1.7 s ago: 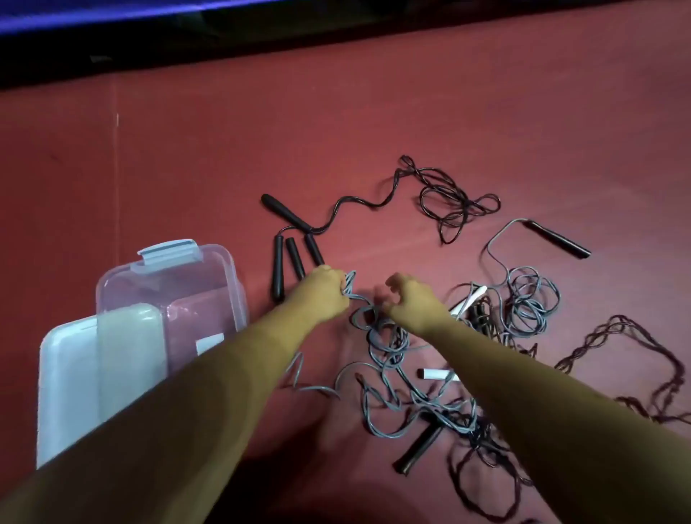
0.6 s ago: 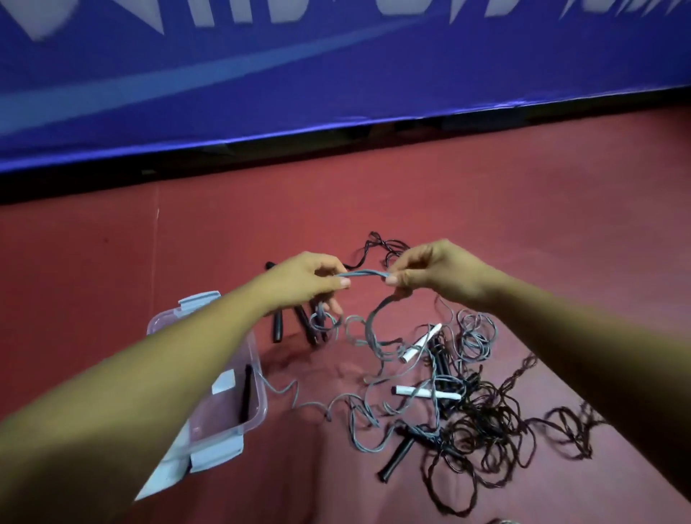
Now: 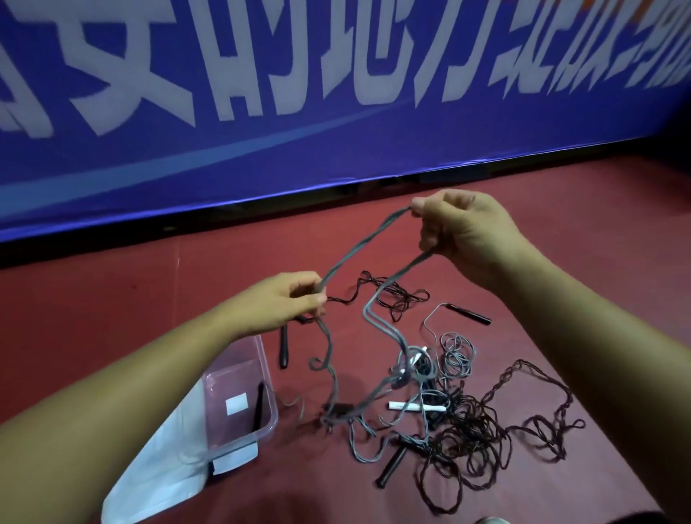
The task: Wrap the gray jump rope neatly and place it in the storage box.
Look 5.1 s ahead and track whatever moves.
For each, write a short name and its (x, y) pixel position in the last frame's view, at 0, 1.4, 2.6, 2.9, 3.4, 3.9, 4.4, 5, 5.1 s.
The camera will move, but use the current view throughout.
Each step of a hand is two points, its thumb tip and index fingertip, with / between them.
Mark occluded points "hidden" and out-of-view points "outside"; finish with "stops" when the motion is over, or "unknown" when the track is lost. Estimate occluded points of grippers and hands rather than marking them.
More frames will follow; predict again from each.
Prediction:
gray jump rope with black handles: (356, 319) (330, 350) (287, 336) (320, 301) (334, 318) (353, 301) (271, 246) (252, 245) (249, 242)
left hand: (322, 298)/(318, 307) (317, 288)/(309, 300) (332, 296)/(330, 305) (316, 335)/(324, 327) (337, 332)/(344, 352) (363, 315)/(368, 344) (285, 236)/(290, 248) (266, 231)/(285, 225) (266, 226)/(290, 219)
right hand: (411, 206)/(421, 219) (336, 282)/(336, 296) (346, 314)/(343, 322) (398, 252)/(397, 255) (366, 263)/(359, 280) (373, 245)/(366, 257) (338, 279)/(331, 282) (297, 301)/(306, 317) (286, 312)/(297, 331)

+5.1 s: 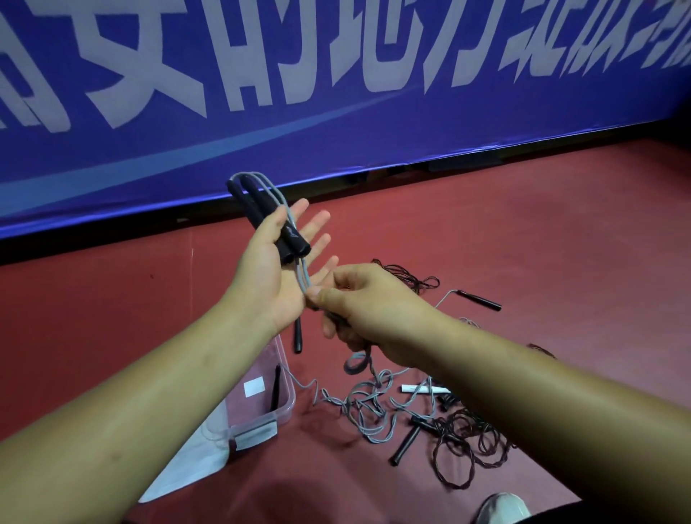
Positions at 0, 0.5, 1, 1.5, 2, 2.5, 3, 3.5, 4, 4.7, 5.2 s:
gray jump rope with black handles: (275, 224) (235, 216) (304, 259) (355, 275) (345, 233) (293, 227) (358, 285) (350, 242) (332, 236) (364, 287) (380, 288)
left hand: (290, 209)/(312, 202) (268, 216)/(264, 221) (309, 286)/(309, 284) (366, 309)/(339, 312) (366, 279)/(345, 277) (313, 250)/(294, 253) (364, 306)/(319, 309) (361, 272)/(368, 280) (328, 246)/(336, 237) (383, 316)/(363, 298) (376, 333)/(396, 297)
right hand: (311, 289)/(322, 307) (323, 308)/(340, 306) (385, 218)/(385, 231) (402, 222)/(401, 237) (386, 258)/(389, 268) (391, 258)/(397, 270) (368, 231)/(377, 247) (392, 248)/(390, 250) (396, 270)/(387, 275) (369, 253)/(364, 255) (385, 276)/(386, 271)

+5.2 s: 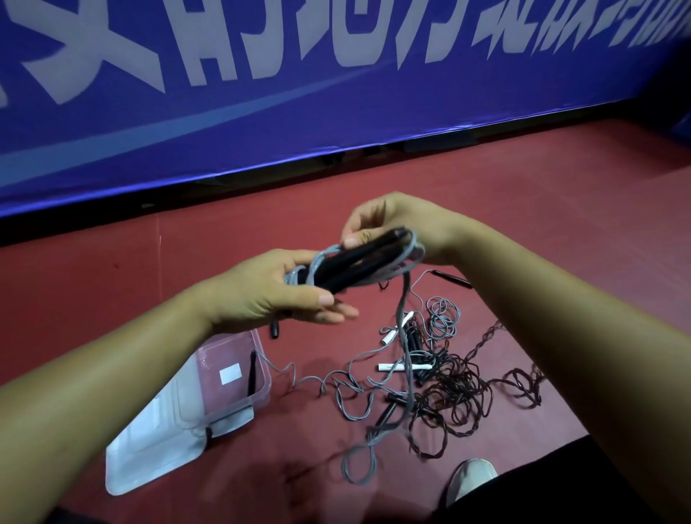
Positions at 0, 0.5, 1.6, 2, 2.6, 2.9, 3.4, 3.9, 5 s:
gray jump rope with black handles: (343, 267) (275, 207) (279, 245) (321, 296) (263, 213) (265, 232) (292, 261) (309, 298) (260, 218)
left hand: (339, 312)/(359, 275) (275, 213)/(278, 208) (299, 281)/(275, 259) (317, 318)/(311, 311) (261, 210)/(272, 196) (267, 221)/(278, 229) (303, 291)/(286, 262) (307, 321)/(305, 309) (268, 220)/(267, 215)
right hand: (350, 254)/(350, 249) (336, 243)/(341, 250) (332, 222)/(343, 244) (337, 210)/(349, 231) (338, 249)/(331, 265) (333, 251)/(344, 256) (316, 253)/(329, 264) (334, 265)/(337, 262) (330, 249)/(339, 271)

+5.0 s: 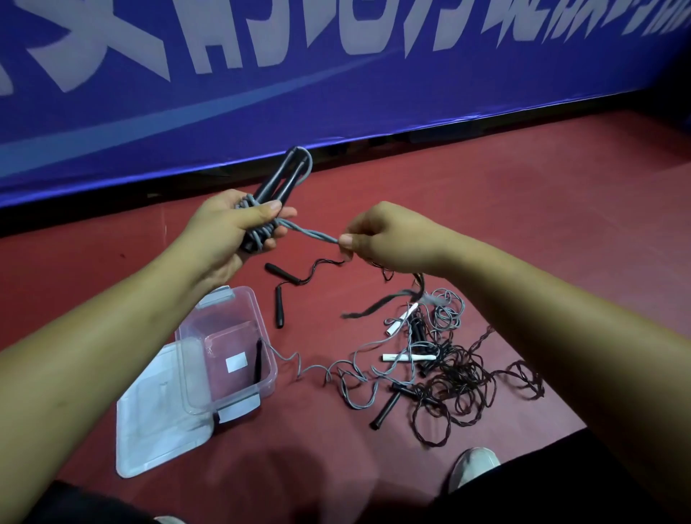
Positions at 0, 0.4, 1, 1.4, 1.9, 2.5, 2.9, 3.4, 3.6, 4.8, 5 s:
gray jump rope with black handles: (270, 205) (294, 232) (329, 266) (317, 222) (273, 215) (276, 231) (314, 270) (322, 249) (293, 232) (311, 267) (290, 231)
left hand: (278, 207)/(276, 202) (315, 254)/(302, 247) (335, 291)/(325, 278) (325, 248)/(332, 186) (277, 197)/(286, 204) (286, 258)/(279, 229) (323, 286)/(305, 280) (335, 257)/(346, 207) (296, 216)/(308, 214) (334, 289)/(324, 288) (315, 254)/(316, 244)
right hand: (339, 237)/(348, 259) (333, 238)/(346, 244) (341, 232)/(354, 227) (349, 236)/(351, 255) (342, 241)/(354, 253) (343, 235)/(355, 248) (347, 197)/(357, 208) (367, 231)/(378, 247) (359, 246)/(364, 261) (349, 224)/(365, 221) (349, 210)/(356, 231)

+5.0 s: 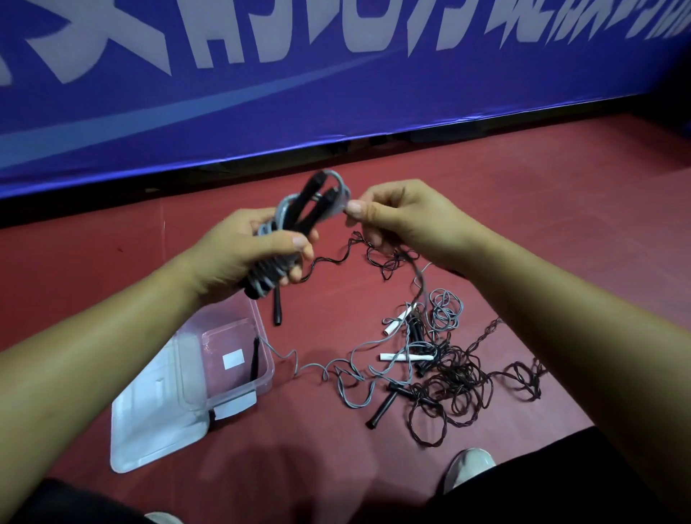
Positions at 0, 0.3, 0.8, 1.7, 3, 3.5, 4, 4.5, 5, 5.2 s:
gray jump rope with black handles: (289, 229) (246, 206) (269, 218) (300, 243) (320, 261) (306, 235) (303, 245) (298, 246) (302, 251) (302, 253)
left hand: (314, 252)/(315, 242) (254, 178)/(262, 168) (287, 244)/(263, 225) (316, 220)/(330, 183) (349, 274)/(339, 279) (322, 183)/(329, 201) (319, 185)/(313, 206) (314, 197)/(324, 201) (319, 204)/(323, 202) (323, 206)/(324, 209)
right hand: (349, 209)/(355, 230) (346, 224)/(332, 239) (332, 207)/(326, 235) (360, 216)/(362, 238) (352, 212)/(372, 243) (336, 187)/(332, 206) (343, 203)/(343, 220) (349, 182)/(341, 190) (342, 198)/(347, 202) (344, 200)/(351, 204)

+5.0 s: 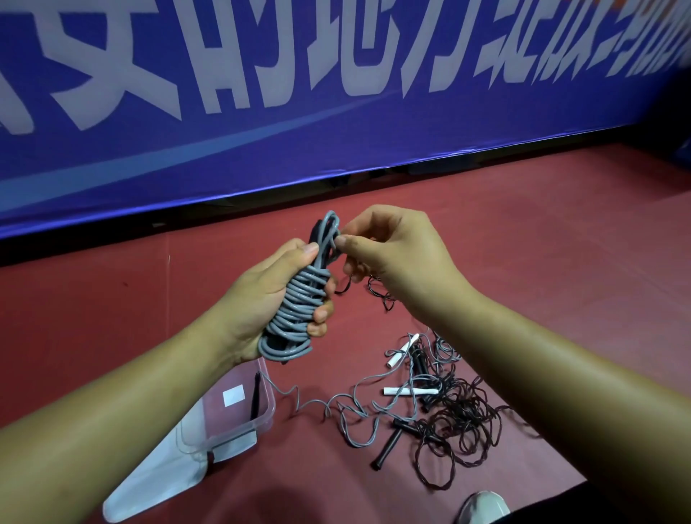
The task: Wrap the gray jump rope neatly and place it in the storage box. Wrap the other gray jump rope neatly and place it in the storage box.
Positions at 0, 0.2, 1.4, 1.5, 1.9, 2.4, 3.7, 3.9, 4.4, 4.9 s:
gray jump rope with black handles: (302, 294) (302, 296) (290, 303) (296, 299) (309, 295) (303, 310) (199, 357) (213, 367) (208, 390) (210, 368)
left hand: (319, 249)/(322, 246) (322, 251)/(323, 253) (315, 254)/(318, 261) (317, 250)/(321, 260) (329, 261)/(334, 240) (323, 322)/(326, 297) (196, 359)/(199, 347) (205, 377)/(213, 363) (205, 377)/(215, 373) (256, 394)/(257, 382)
right hand: (341, 242)/(346, 246) (343, 244)/(350, 248) (316, 248)/(333, 250) (332, 229)/(346, 237) (353, 228)/(353, 225) (339, 285)/(345, 294) (210, 347)/(214, 337) (225, 369)/(221, 362) (224, 382)/(216, 385) (263, 375)/(261, 376)

